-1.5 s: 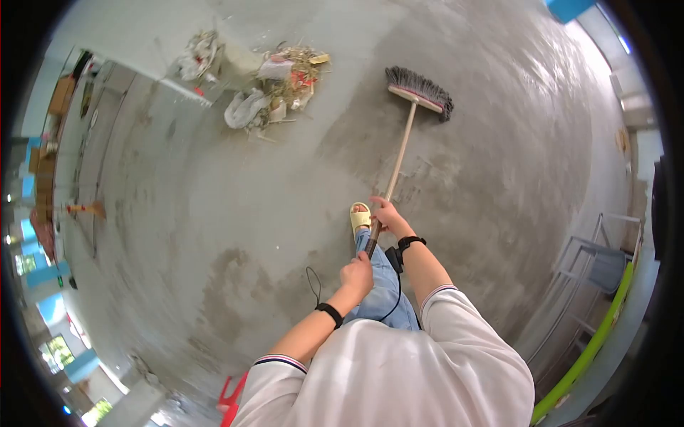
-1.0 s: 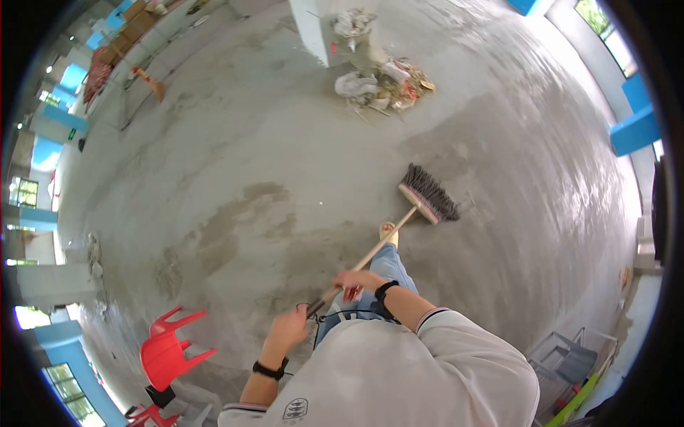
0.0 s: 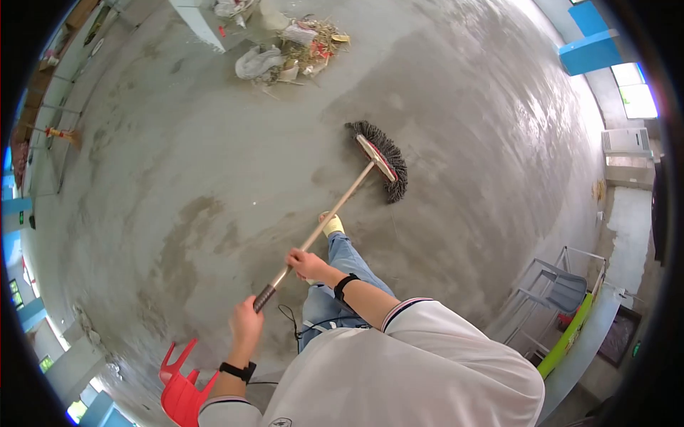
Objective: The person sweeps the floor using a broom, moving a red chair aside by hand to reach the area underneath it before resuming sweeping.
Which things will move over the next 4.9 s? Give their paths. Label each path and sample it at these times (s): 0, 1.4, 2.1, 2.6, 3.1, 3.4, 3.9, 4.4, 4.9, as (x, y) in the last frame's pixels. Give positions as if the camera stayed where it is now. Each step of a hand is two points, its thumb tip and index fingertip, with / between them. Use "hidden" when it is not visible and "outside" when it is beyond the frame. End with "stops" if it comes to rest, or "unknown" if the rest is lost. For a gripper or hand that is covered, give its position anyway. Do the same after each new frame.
gray string mop with wooden handle: (347, 194) (326, 177) (221, 310) (220, 326) (238, 312) (265, 284) (283, 224) (216, 299) (168, 353)
left hand: (259, 311)/(257, 303) (217, 268)/(216, 255) (208, 345)/(211, 330) (208, 368)/(209, 353) (204, 350)/(209, 342) (231, 326)/(241, 321) (244, 298)/(250, 290) (193, 365)/(192, 359) (149, 394)/(148, 388)
right hand: (288, 263)/(290, 260) (253, 228)/(255, 238) (192, 353)/(190, 352) (172, 397)/(184, 394) (178, 376)/(187, 377) (204, 346)/(218, 347) (221, 313)/(241, 305) (175, 377)/(188, 372) (136, 400)/(145, 400)

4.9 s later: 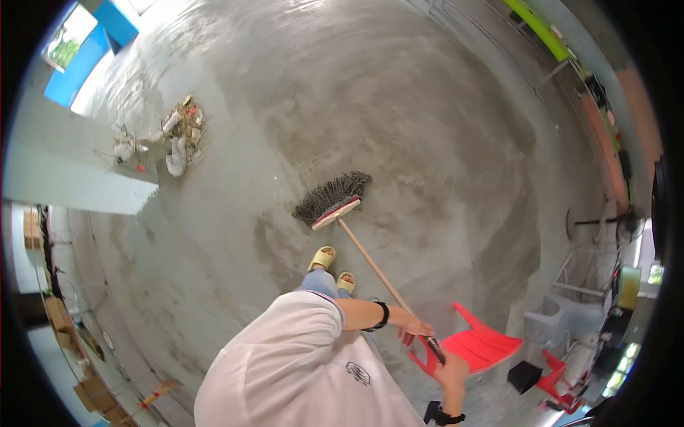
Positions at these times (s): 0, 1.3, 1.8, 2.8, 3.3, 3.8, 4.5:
gray string mop with wooden handle: (366, 254) (237, 99) (232, 109) (325, 256) (272, 194) (212, 159) (301, 307)
left hand: (432, 333)/(426, 338) (258, 132)/(262, 134) (277, 150)/(281, 154) (407, 352)/(403, 351) (339, 290)/(345, 288) (260, 217)/(265, 210) (353, 359)/(366, 343)
right hand: (438, 362)/(439, 341) (250, 146)/(257, 136) (274, 168)/(276, 159) (402, 365)/(409, 350) (345, 297)/(352, 284) (258, 225)/(263, 210) (373, 396)/(377, 378)

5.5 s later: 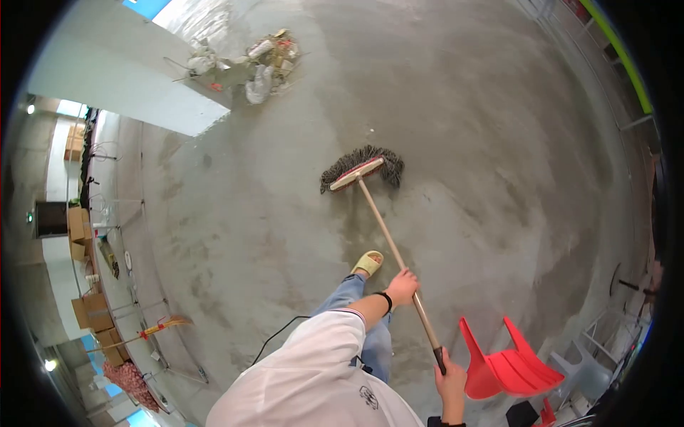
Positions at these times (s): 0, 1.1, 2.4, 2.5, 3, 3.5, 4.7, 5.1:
gray string mop with wooden handle: (382, 223) (366, 331) (291, 240) (294, 243) (291, 303) (329, 364) (242, 225) (300, 321)
left hand: (411, 296)/(413, 289) (402, 396)/(404, 390) (356, 326)/(358, 322) (359, 328)/(362, 324) (333, 364)/(335, 359) (341, 419)/(342, 415) (290, 287)/(291, 274) (341, 384)/(344, 377)
right hand: (437, 369)/(447, 350) outside/(415, 415) (357, 363)/(362, 347) (358, 366)/(363, 350) (332, 401)/(337, 389) outside (285, 319)/(289, 300) (332, 412)/(345, 402)

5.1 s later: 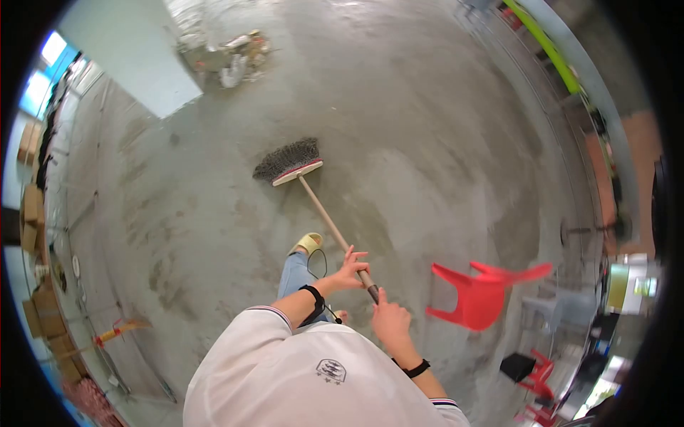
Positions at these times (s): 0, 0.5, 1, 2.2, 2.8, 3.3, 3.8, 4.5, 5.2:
gray string mop with wooden handle: (320, 207) (425, 327) (427, 316) (484, 201) (442, 325) (443, 283) (454, 168) (423, 233) (385, 314)
left hand: (365, 289)/(368, 278) (409, 398)/(414, 394) (389, 384)/(391, 383) (461, 264)/(467, 264) (421, 397)/(422, 395) (418, 360)/(418, 359) (426, 215)/(428, 209) (404, 306)/(397, 275) (303, 336)/(329, 325)
right hand: (375, 309)/(385, 291) (415, 425)/(425, 416) (389, 413)/(399, 406) (474, 289)/(481, 278) (435, 426)/(444, 415) (433, 391)/(442, 381) (448, 245)/(454, 236) (396, 343)/(407, 335) (272, 359)/(286, 360)

